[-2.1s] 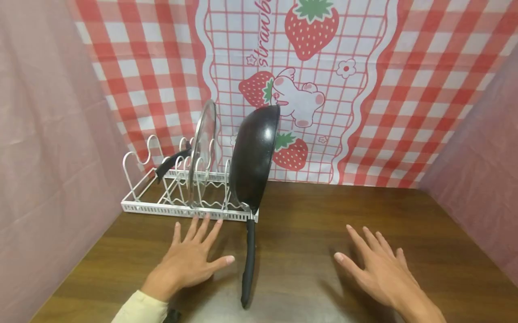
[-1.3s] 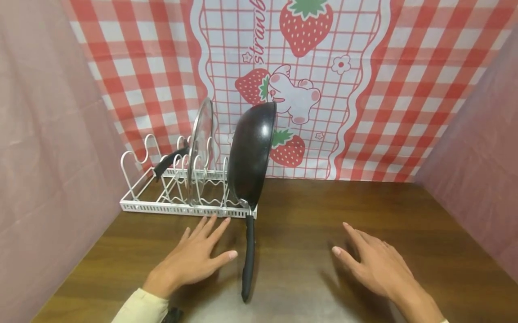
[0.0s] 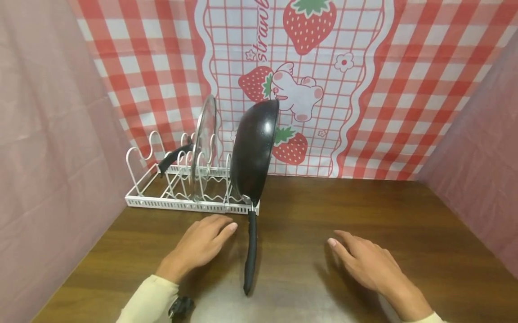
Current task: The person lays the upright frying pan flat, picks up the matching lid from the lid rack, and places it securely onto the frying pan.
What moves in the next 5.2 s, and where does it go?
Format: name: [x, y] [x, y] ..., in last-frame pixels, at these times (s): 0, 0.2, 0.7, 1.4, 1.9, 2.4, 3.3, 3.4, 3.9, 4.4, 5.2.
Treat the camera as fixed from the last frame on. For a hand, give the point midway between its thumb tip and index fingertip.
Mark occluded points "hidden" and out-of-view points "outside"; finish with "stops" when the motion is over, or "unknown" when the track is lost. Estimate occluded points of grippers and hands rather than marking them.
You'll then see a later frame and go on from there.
left hand: [239, 222] [238, 218] [237, 218] [234, 203] [234, 199] [234, 195] [236, 203] stops
right hand: [335, 234] [334, 236] [330, 238] [320, 239] [312, 236] [306, 235] [283, 232] [280, 233] [273, 229] [268, 230] [259, 229]

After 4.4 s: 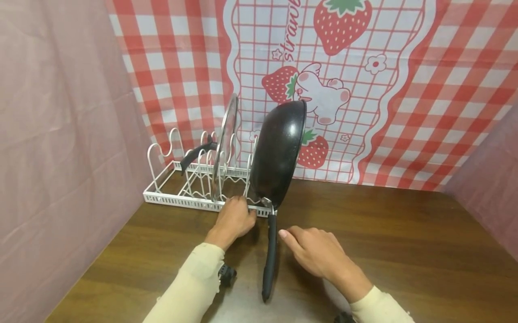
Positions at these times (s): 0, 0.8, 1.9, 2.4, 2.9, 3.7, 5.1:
right hand: [289, 236] [279, 235] [272, 242] [269, 232] stops

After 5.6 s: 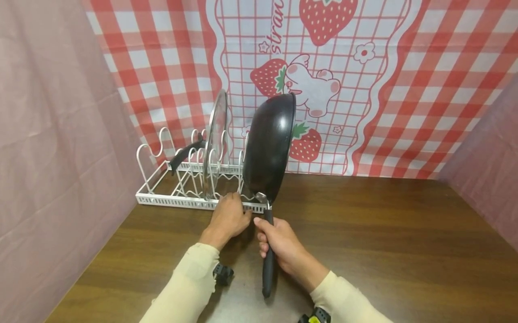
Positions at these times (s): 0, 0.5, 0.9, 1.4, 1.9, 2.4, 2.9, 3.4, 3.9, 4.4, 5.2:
black frying pan: [270, 152] [271, 152] [272, 151] [273, 151] [275, 151] [275, 151] [277, 149] [279, 148] [280, 145] [281, 140] [284, 135]

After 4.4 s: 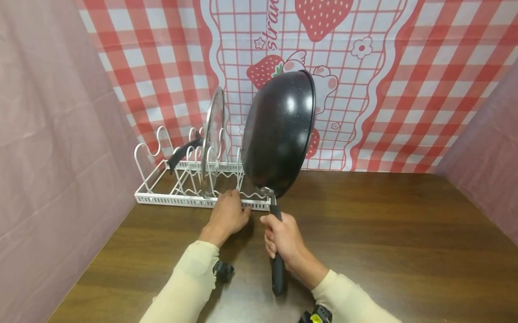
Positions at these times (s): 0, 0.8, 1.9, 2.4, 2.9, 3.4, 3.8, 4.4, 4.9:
black frying pan: [279, 137] [282, 132] [291, 125] [290, 122] [296, 119] [302, 115] [312, 114] [328, 104] [334, 105]
right hand: [271, 225] [271, 225] [272, 225] [270, 225] [272, 224] [272, 224] [274, 224] [277, 222] [280, 219]

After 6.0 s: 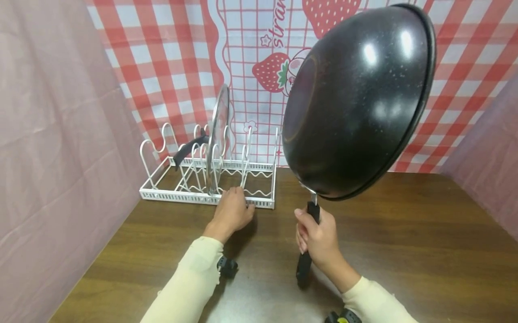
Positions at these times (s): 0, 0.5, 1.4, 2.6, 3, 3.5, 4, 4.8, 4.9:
black frying pan: [357, 105] [352, 107] [340, 108] [332, 133] [338, 138] [343, 150] [349, 161] [354, 173] [354, 174]
right hand: [304, 217] [311, 220] [324, 217] [339, 224] [345, 228] [353, 234] [363, 243] [368, 251] [369, 251]

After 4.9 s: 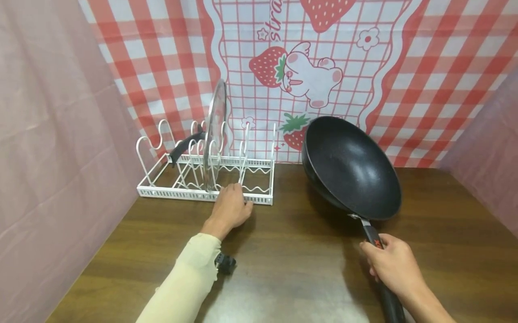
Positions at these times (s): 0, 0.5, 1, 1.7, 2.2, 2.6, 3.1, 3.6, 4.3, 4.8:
black frying pan: [352, 170] [353, 173] [353, 175] [354, 177] stops
right hand: [367, 246] [367, 246] [369, 246] [371, 245] [370, 245] [371, 245] [372, 245] [374, 240] [379, 236] [379, 235]

